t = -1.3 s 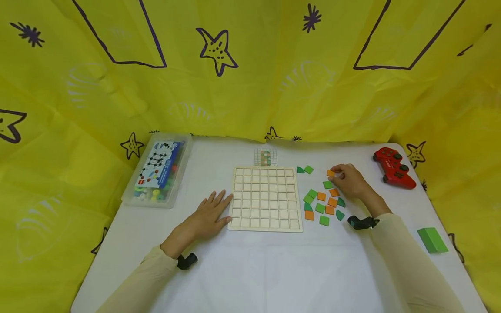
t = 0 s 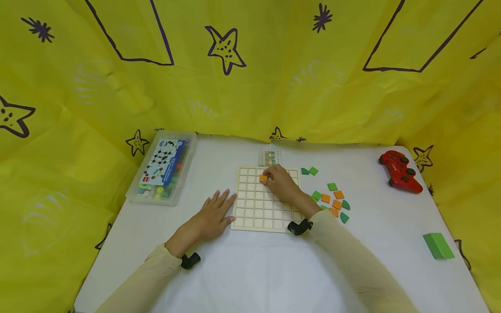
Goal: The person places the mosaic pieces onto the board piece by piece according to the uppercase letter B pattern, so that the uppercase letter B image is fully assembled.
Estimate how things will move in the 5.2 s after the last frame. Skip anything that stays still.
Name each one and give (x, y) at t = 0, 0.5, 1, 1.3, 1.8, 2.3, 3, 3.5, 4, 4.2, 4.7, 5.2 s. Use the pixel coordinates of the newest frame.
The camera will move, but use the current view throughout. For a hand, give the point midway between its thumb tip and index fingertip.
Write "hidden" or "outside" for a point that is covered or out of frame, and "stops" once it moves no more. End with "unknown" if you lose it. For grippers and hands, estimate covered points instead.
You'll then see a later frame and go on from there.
light green square tile: (313, 171) (313, 171) (313, 171) (313, 171) (314, 170) (300, 169) (269, 179) stops
dark green quarter-circle tile: (305, 171) (305, 171) (305, 171) (305, 171) (305, 171) (305, 171) (305, 171) (305, 171) (305, 171) (305, 171) (305, 171) (285, 175)
right hand: (266, 178) (262, 181) (298, 165) (317, 169) (318, 170) (304, 169) (273, 180) (285, 171) (309, 169) (308, 170) (308, 170) (288, 175)

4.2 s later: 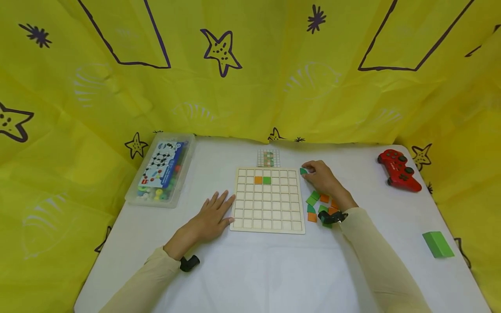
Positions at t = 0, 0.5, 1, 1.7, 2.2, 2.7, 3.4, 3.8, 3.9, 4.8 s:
dark green quarter-circle tile: (303, 171) (303, 171) (284, 176) (275, 181) stops
light green square tile: (331, 186) (331, 186) (331, 186) (331, 186) (330, 186) (329, 185) (311, 179) (277, 181) (269, 184) (258, 188)
right hand: (307, 170) (306, 170) (286, 176) (277, 181) (312, 176) (332, 185) (315, 179) (281, 181) (274, 184) (274, 184)

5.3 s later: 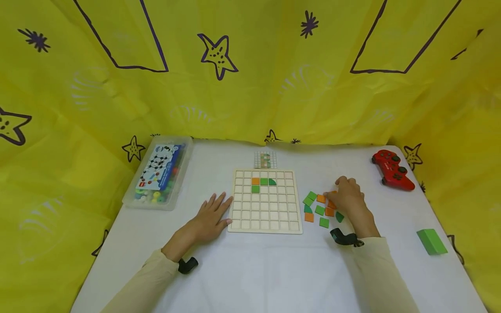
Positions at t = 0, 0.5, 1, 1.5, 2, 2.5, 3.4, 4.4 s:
orange square tile: (331, 192) (330, 189) (321, 183) (290, 184) (273, 190) stops
orange square tile: (321, 198) (321, 198) (321, 198) (321, 198) (321, 198) (321, 198) (322, 191) (284, 184)
right hand: (333, 189) (333, 188) (325, 182) (294, 183) (276, 191) (287, 190) (326, 192) (287, 184)

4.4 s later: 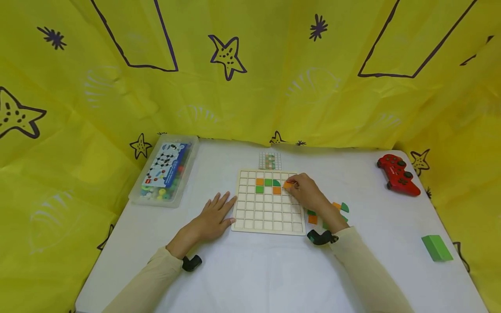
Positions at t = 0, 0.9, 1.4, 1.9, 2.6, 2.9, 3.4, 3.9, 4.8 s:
orange square tile: (288, 185) (260, 198) stops
light green square tile: (316, 198) (316, 198) (316, 197) (315, 196) (315, 189) (310, 190) (277, 196) (268, 199) (268, 198)
right hand: (291, 185) (262, 200) (298, 186) (322, 195) (319, 189) (314, 190) (281, 196) (271, 200) (332, 201)

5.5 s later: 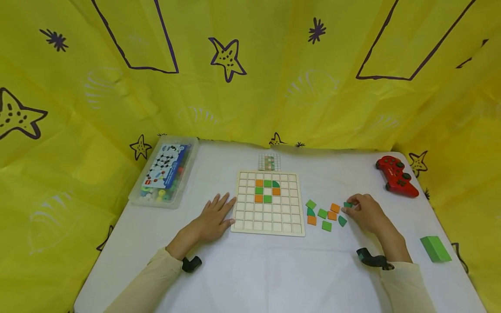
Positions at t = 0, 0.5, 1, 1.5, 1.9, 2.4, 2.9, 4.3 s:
dark green quarter-circle tile: (348, 205) (343, 202) (312, 195) (279, 200) stops
light green square tile: (311, 204) (311, 204) (311, 204) (311, 204) (311, 204) (311, 204) (311, 204) (307, 192)
right hand: (351, 208) (345, 203) (314, 195) (282, 201) (278, 202) (288, 197) (319, 201) (311, 191)

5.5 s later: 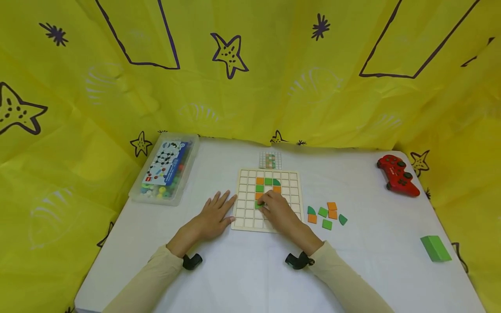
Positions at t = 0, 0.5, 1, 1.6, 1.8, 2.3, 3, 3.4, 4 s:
orange square tile: (332, 206) (332, 206) (329, 205) (312, 193) (307, 196) (291, 196) (268, 204) stops
right hand: (262, 209) (296, 200) (335, 207) (316, 194) (312, 195) (295, 196) (271, 208) (271, 209) (314, 207)

